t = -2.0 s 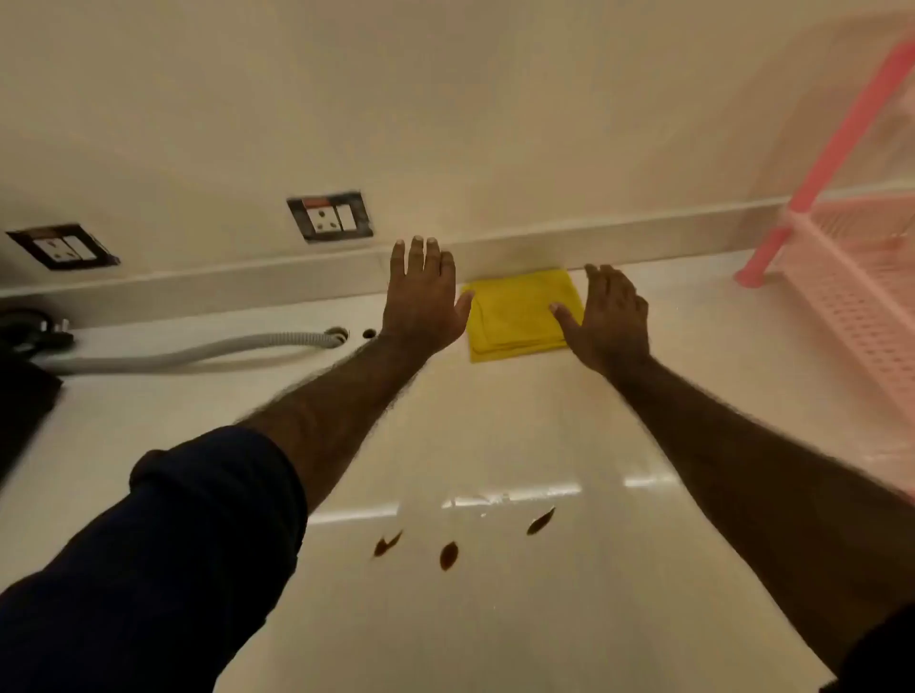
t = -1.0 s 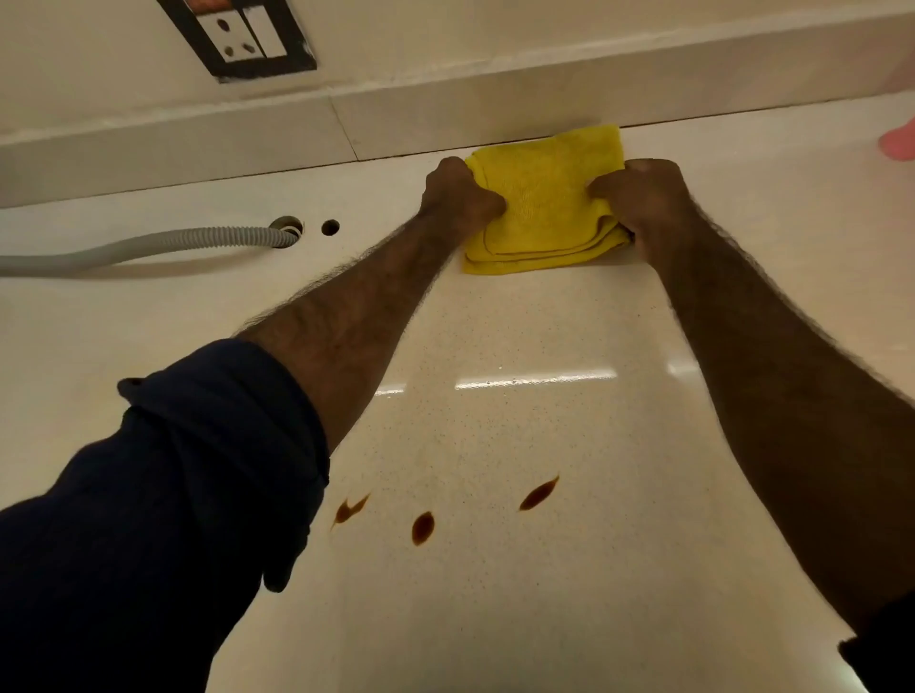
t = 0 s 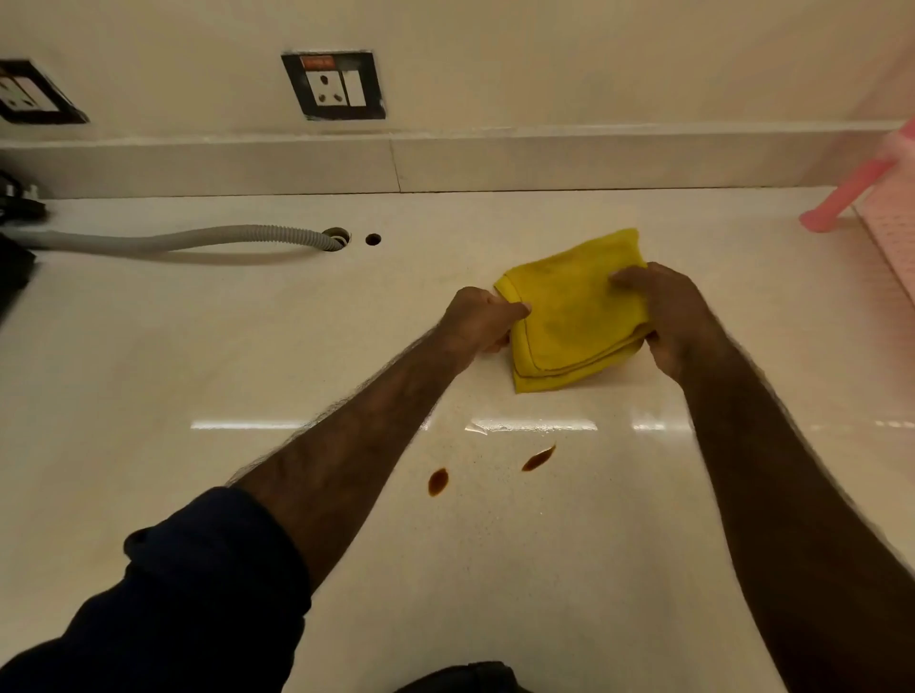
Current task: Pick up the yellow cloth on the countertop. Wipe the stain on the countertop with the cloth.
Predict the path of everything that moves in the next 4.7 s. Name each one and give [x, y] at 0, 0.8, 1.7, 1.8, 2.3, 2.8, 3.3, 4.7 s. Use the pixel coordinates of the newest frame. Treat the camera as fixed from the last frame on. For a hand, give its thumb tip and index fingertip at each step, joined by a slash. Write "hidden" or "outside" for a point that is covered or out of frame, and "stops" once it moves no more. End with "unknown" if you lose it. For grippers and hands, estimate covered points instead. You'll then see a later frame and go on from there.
folded yellow cloth: [576, 309] [673, 497] [621, 470] [576, 422] [561, 592] [576, 404] [531, 570] [580, 450]
left hand: [529, 305]/[509, 318] [616, 500]/[602, 456] [309, 480]/[287, 447] [299, 476]/[275, 436] [294, 477]/[274, 430] stops
right hand: [612, 272]/[613, 275] [721, 445]/[695, 404] [548, 461]/[589, 408] [519, 438]/[550, 376] [487, 597]/[546, 513] [524, 398]/[558, 350] [454, 565]/[499, 486] [513, 425]/[554, 376]

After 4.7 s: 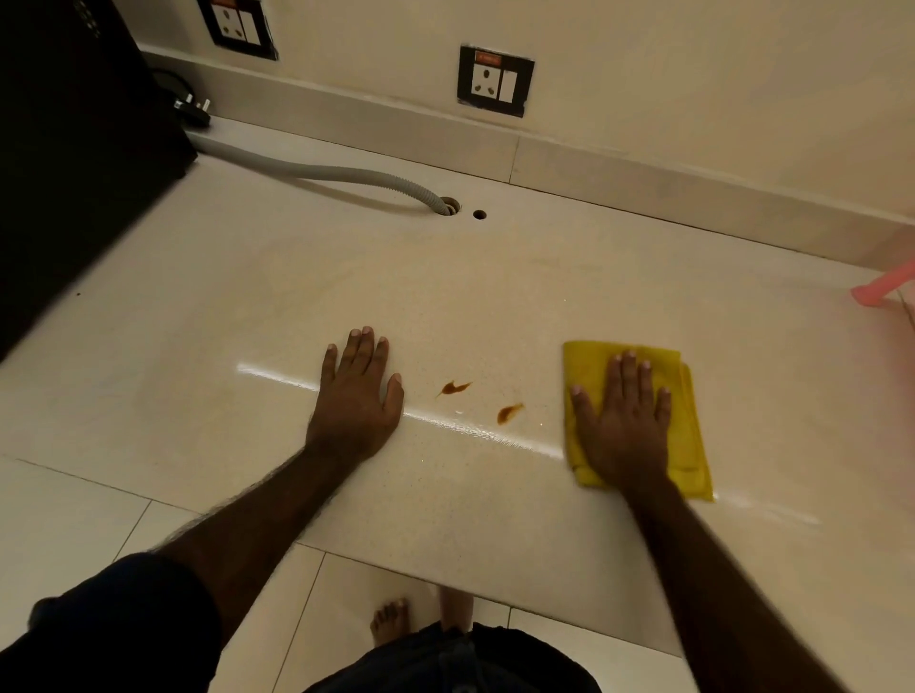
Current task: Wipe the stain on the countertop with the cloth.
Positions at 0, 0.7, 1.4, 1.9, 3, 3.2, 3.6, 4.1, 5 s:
folded yellow cloth: [635, 419] [610, 390] [614, 437] [556, 387] [558, 320] [514, 321] [585, 425] [536, 471] [455, 445]
left hand: [394, 376]/[380, 338] [392, 379]/[377, 339] [397, 375]/[382, 336] [392, 376]/[376, 336] [394, 375]/[379, 337] [393, 376]/[378, 338] [394, 376]/[379, 337] [386, 373]/[371, 341] [487, 452]/[479, 395]
right hand: [581, 386]/[619, 359] [565, 393]/[565, 343] [556, 412]/[592, 375] [501, 387]/[515, 339] [500, 307]/[527, 279] [460, 325]/[473, 288] [524, 423]/[545, 379] [513, 446]/[534, 404] [662, 487]/[705, 466]

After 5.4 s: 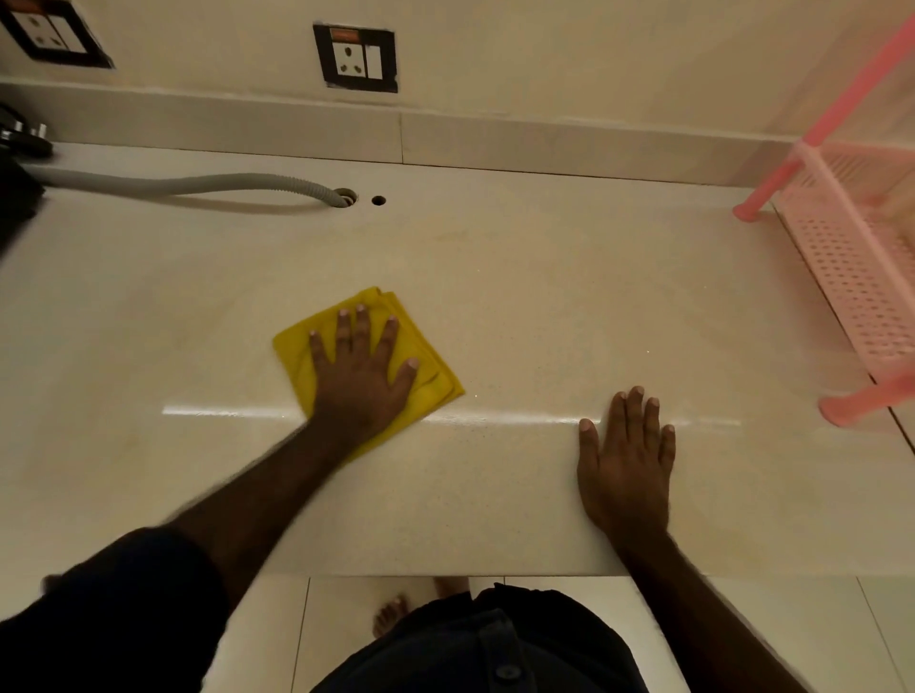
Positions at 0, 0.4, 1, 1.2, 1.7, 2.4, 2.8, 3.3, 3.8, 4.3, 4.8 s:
folded yellow cloth: [367, 372] [489, 365] [272, 394] [319, 441] [441, 359] [345, 453] [434, 457] [273, 395] [272, 425] [446, 295] [497, 322]
left hand: [418, 368]/[394, 325] [504, 361]/[505, 323] [298, 378]/[252, 352] [356, 421]/[312, 382] [460, 358]/[436, 313] [387, 439]/[353, 390] [435, 425]/[434, 384] [252, 389]/[233, 353] [255, 412]/[231, 371] [431, 287]/[418, 256] [466, 309]/[457, 275]
right hand: [595, 427]/[628, 396] [602, 430]/[633, 404] [594, 430]/[628, 402] [592, 429]/[625, 401] [594, 435]/[626, 408] [582, 431]/[612, 397] [456, 462]/[459, 426] [277, 424]/[275, 374] [281, 442]/[280, 393] [445, 313]/[451, 281] [480, 309]/[495, 283]

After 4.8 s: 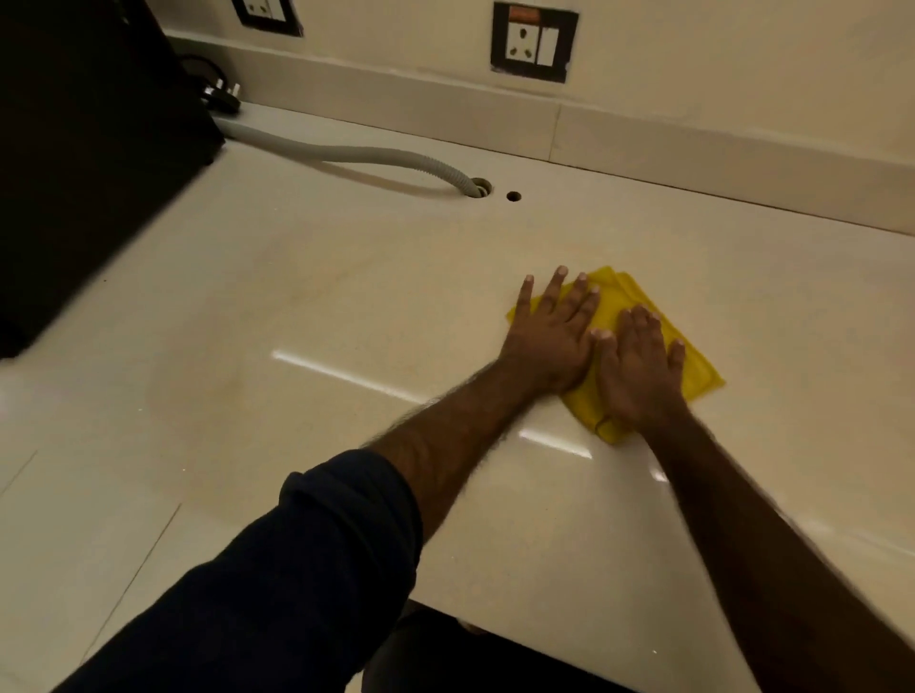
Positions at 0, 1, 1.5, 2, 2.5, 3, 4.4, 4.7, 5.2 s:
folded yellow cloth: [613, 353] [486, 371] [652, 477] [486, 396] [436, 445] [693, 487] [562, 490] [692, 577] [482, 480]
left hand: [580, 330]/[578, 290] [468, 373]/[464, 332] [624, 462]/[635, 409] [441, 401]/[445, 358] [412, 461]/[406, 402] [674, 502]/[677, 439] [546, 511]/[543, 442] [650, 578]/[660, 505] [438, 494]/[433, 429]
right hand: [597, 334]/[621, 308] [484, 379]/[488, 333] [641, 478]/[659, 426] [458, 409]/[469, 355] [448, 447]/[465, 393] [723, 509]/[767, 467] [582, 504]/[605, 442] [702, 602]/[738, 532] [471, 489]/[496, 426]

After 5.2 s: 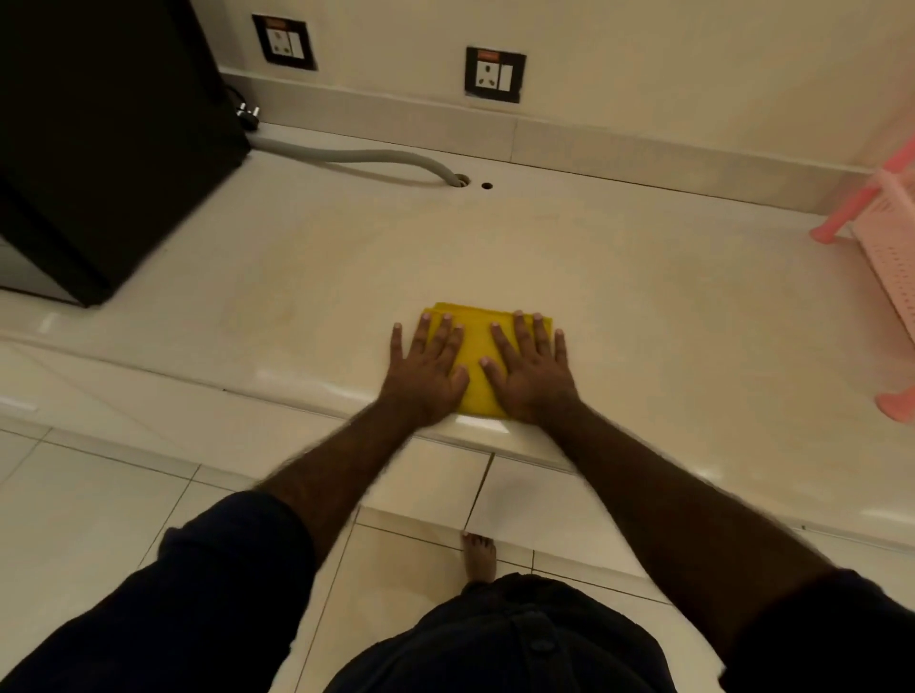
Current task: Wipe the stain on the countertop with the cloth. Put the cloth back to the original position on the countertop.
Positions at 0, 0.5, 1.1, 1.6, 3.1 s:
folded yellow cloth: [488, 361] [475, 397] [556, 428] [556, 432] [624, 204]
left hand: [458, 371]/[449, 332] [461, 406]/[445, 362] [518, 414]/[484, 383] [525, 398]/[492, 391] [585, 175]/[578, 170]
right hand: [481, 366]/[493, 325] [487, 400]/[491, 353] [614, 428]/[643, 410] [589, 414]/[607, 414] [658, 197]/[668, 191]

